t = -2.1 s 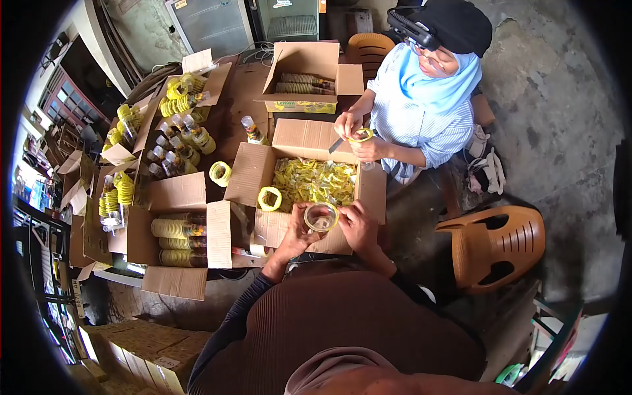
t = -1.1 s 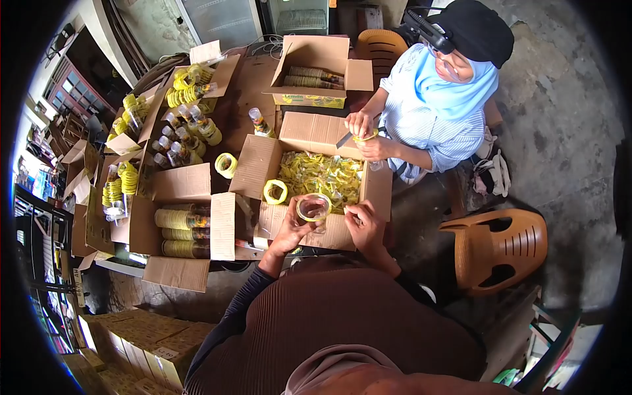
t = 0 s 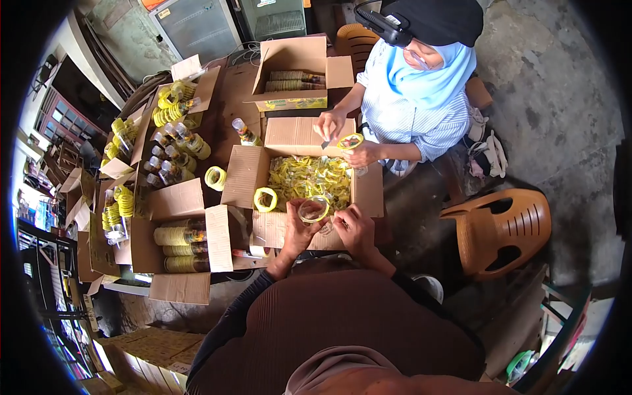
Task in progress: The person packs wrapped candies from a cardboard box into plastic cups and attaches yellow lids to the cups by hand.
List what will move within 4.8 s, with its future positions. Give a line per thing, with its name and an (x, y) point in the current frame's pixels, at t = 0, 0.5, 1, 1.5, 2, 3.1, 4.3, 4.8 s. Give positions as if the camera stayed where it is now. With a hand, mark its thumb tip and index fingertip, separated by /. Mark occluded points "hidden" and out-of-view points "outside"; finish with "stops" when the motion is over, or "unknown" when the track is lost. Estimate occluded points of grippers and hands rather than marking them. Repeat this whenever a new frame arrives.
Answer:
clear plastic cup with trimmed rim: (313, 210) (318, 217) (303, 221) (313, 230) (333, 232) (277, 230) hidden hidden
stack of nested yellow-rimmed cups: (215, 178) (215, 178) (215, 178) (215, 178) (215, 178) (215, 178) (217, 174) (193, 174)
left hand: (327, 218)/(307, 198) (327, 223)/(310, 206) (314, 228)/(292, 207) (322, 236)/(301, 217) (340, 235)/(324, 215) (277, 235)/(265, 207) (226, 177)/(209, 159) (195, 174)/(174, 160)
right hand: (337, 215)/(341, 216) (336, 208)/(336, 206) (329, 216)/(328, 212) (329, 213)/(327, 207) (340, 218)/(339, 218) (318, 209)/(318, 208) (336, 228)/(337, 222) (338, 220)/(337, 214)

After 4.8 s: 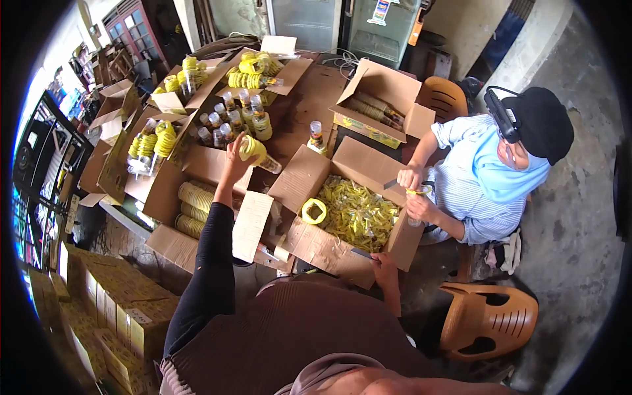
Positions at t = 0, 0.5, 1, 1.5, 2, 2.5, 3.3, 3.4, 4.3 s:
stack of nested yellow-rimmed cups: (257, 154) (216, 179) (230, 187) (241, 181) (241, 181) (245, 185) (241, 188) stops
clear plastic cup with yellow seal rim: (314, 211) (314, 211) (314, 211) (314, 211) (314, 211) (314, 211) (317, 210) (318, 212) (322, 225)
left hand: (257, 154)/(243, 130) (217, 177)/(201, 151) (232, 188)/(224, 161) (242, 183)/(239, 156) (241, 187)/(242, 162) (249, 195)/(243, 161) (323, 222)/(312, 197) (323, 223)/(312, 198) (321, 233)/(320, 209)
right hand: (372, 260)/(373, 254) (376, 254)/(375, 249) (382, 257)/(381, 251) (378, 262)/(378, 257) (371, 263)/(372, 258) (379, 268)/(379, 264) (398, 278)/(399, 274) (400, 278)/(400, 274) (374, 266)/(375, 260)

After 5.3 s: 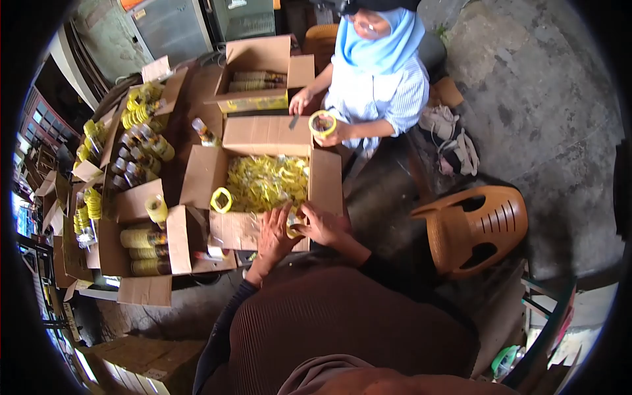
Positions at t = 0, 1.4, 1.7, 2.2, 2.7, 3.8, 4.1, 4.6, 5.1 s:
clear plastic cup with yellow seal rim: (294, 225) (247, 220) (246, 218) (262, 225) (301, 230) (270, 241) (249, 213) (258, 210) (284, 221)
left hand: (302, 232)/(291, 199) (251, 232)/(243, 212) (246, 231)/(238, 209) (268, 237)/(267, 216) (303, 246)/(312, 221) (276, 249)/(273, 228) (260, 230)/(252, 199) (269, 222)/(254, 195) (297, 235)/(274, 203)
right hand: (296, 223)/(301, 209) (245, 207)/(253, 203) (250, 199)/(255, 206) (266, 211)/(274, 209) (306, 219)/(304, 213) (327, 179)/(328, 182) (294, 192)/(298, 188) (277, 187)/(280, 181) (287, 208)/(287, 204)

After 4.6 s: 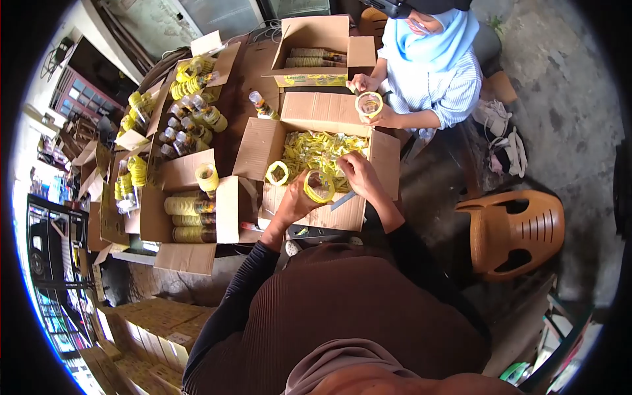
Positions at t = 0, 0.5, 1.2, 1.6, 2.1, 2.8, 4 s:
clear plastic cup with yellow seal rim: (318, 187) (343, 200) (342, 199) (309, 185) (305, 184) (348, 188) (304, 200)
left hand: (329, 200)/(316, 171) (355, 215)/(335, 181) (346, 207)/(330, 186) (316, 198)/(298, 172) (311, 200)/(304, 170) (352, 195)/(341, 178) (310, 218)/(309, 188)
right hand: (339, 165)/(343, 160) (347, 188)/(347, 183) (352, 161)/(354, 162) (340, 163)/(344, 160) (304, 175)/(310, 166) (348, 174)/(351, 173) (299, 195)/(305, 181)

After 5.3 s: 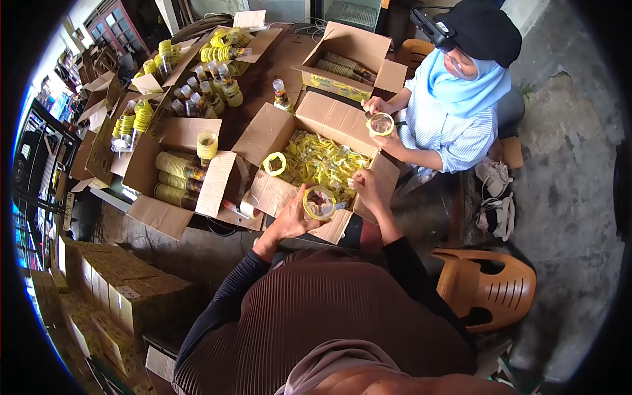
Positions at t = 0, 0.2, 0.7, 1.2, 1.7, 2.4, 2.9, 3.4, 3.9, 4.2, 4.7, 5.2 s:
clear plastic cup with yellow seal rim: (318, 202) (318, 202) (313, 210) (302, 202) (293, 184) (320, 191) (321, 193) (310, 190) (298, 169) (283, 169) (267, 171) (275, 170)
flat metal cutter blade: (340, 206) (340, 206) (340, 206) (340, 206) (340, 206) (340, 206) (340, 206) (340, 206) (340, 206) (340, 206) (322, 206) (299, 173)
left hand: (326, 220)/(318, 184) (325, 216)/(314, 183) (316, 223)/(314, 202) (302, 211)/(296, 189) (294, 199)/(284, 162) (315, 198)/(324, 182) (330, 206)/(322, 183) (310, 211)/(315, 193) (296, 192)/(300, 155) (280, 187)/(284, 158) (270, 187)/(269, 159) (287, 180)/(269, 153)
right hand: (353, 179)/(354, 174) (347, 176)/(346, 166) (312, 199)/(314, 188) (310, 180)/(313, 180) (332, 172)/(331, 163) (341, 189)/(342, 182) (342, 197)/(343, 195) (331, 192)/(331, 189) (337, 178)/(341, 172) (343, 188)/(340, 179) (337, 203)/(339, 199) (310, 190)/(312, 184)

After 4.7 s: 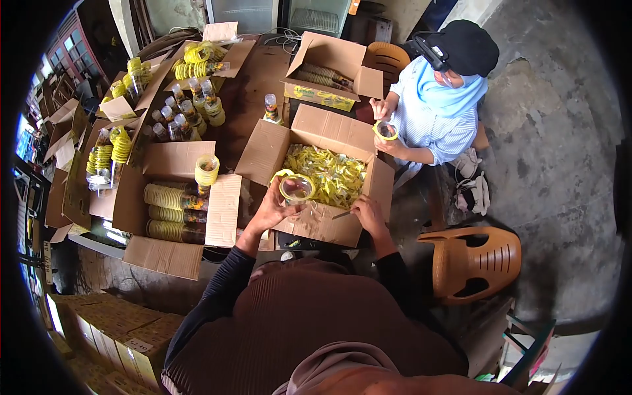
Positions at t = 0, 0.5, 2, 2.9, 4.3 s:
clear plastic cup with yellow seal rim: (296, 190) (302, 188) (309, 189) stops
flat metal cutter blade: (342, 214) (333, 188) stops
left hand: (304, 205)/(296, 177) (315, 196)/(293, 171) (323, 200)/(303, 174) (317, 199)/(301, 170) (319, 194)/(302, 173)
right hand: (352, 209)/(353, 206) (339, 201)/(342, 196) (340, 200)/(340, 193) (337, 200)/(339, 193) (337, 195)/(339, 190)

